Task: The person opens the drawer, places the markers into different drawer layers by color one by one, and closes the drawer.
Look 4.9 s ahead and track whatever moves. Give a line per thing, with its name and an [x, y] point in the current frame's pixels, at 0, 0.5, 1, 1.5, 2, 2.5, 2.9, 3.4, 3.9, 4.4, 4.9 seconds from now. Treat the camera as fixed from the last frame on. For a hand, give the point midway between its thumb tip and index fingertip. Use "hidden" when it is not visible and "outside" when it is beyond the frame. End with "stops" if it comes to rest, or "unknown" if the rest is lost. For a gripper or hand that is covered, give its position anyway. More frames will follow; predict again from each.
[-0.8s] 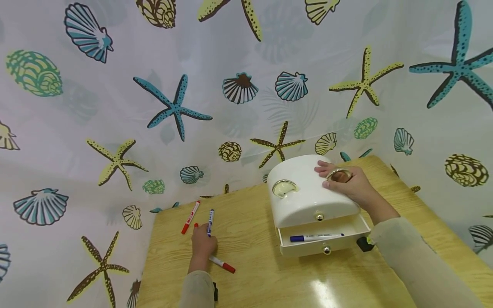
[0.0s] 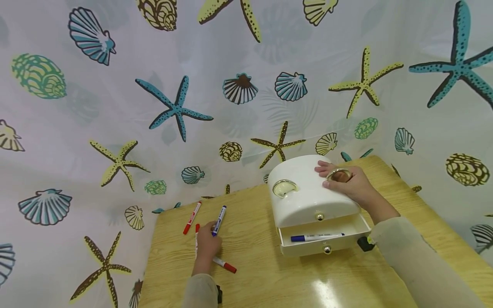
blue-capped white marker: [220, 220] [222, 215] [223, 209] [224, 205] [225, 199] [227, 195] [234, 193] [243, 194] [262, 202] [272, 208] [285, 214]
left hand: [219, 226] [222, 221] [223, 214] [225, 210] [226, 204] [229, 201] [235, 200] [243, 201] [258, 209] [267, 214] [275, 220]

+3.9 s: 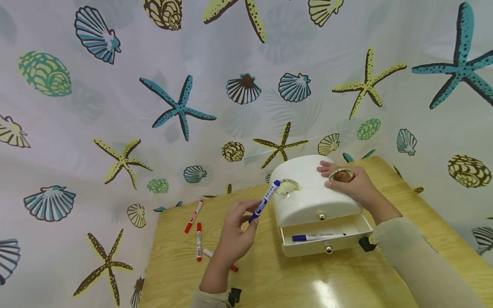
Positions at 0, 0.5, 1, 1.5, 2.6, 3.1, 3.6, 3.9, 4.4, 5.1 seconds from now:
blue-capped white marker: [264, 201] [274, 207] [287, 213] [296, 219] [308, 222] [316, 229] [318, 237] stops
left hand: [260, 208] [269, 214] [277, 220] [285, 226] [296, 230] [300, 233] [304, 237] [307, 240] [325, 259] [332, 260]

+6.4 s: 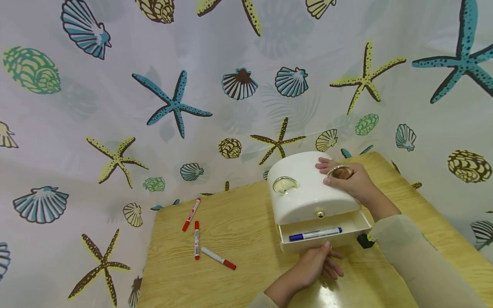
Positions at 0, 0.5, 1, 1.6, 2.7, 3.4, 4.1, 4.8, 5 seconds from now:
white middle drawer with gold knob: [325, 236] [325, 237] [324, 235] [324, 233] [320, 225] stops
left hand: [332, 246] [335, 245] [333, 244] [333, 241] [328, 228] stops

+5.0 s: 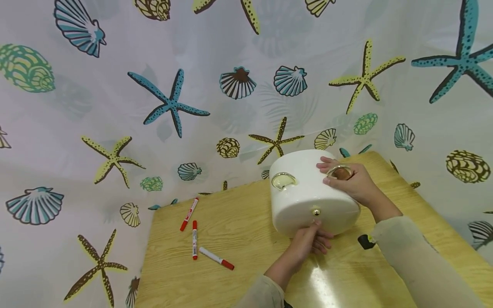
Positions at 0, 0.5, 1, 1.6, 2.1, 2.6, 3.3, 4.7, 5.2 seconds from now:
white bottom drawer with gold knob: hidden [316, 234] [316, 234] [316, 234] [316, 234] [316, 234] [317, 234] [318, 243] [318, 245]
left hand: [324, 225] [325, 234] [314, 235] [316, 236] [316, 237] [316, 238] [316, 237] [320, 255] [321, 257]

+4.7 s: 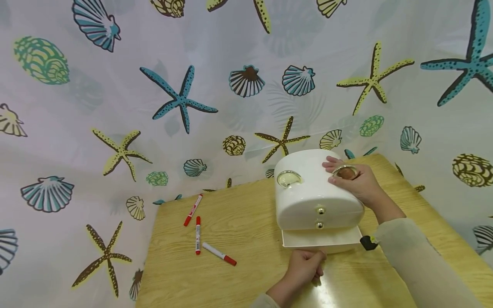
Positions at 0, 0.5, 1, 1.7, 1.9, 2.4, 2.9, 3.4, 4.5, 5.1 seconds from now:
red-capped white marker: [220, 254] [220, 254] [220, 254] [220, 254] [220, 254] [220, 254] [220, 254] [220, 254] [223, 251] [232, 249]
left hand: [323, 254] [324, 256] [326, 262] [300, 257] [291, 251] [266, 240] [243, 233] [221, 234] [225, 243] [231, 239]

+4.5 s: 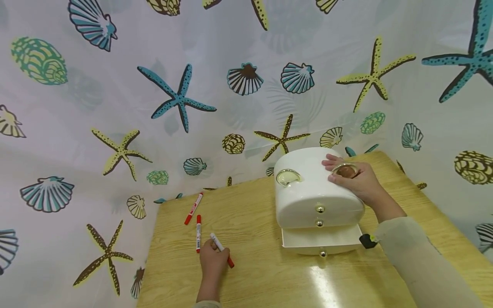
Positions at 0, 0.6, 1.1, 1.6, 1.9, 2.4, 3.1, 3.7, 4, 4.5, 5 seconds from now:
red-capped white marker: [222, 250] [230, 248] [237, 243] [247, 241] [251, 243] [256, 240] [269, 242] [294, 241] [307, 239] [323, 239] [327, 240]
left hand: [225, 242] [231, 238] [239, 234] [249, 232] [253, 233] [258, 232] [270, 235] [293, 237] [305, 237] [319, 237] [319, 234]

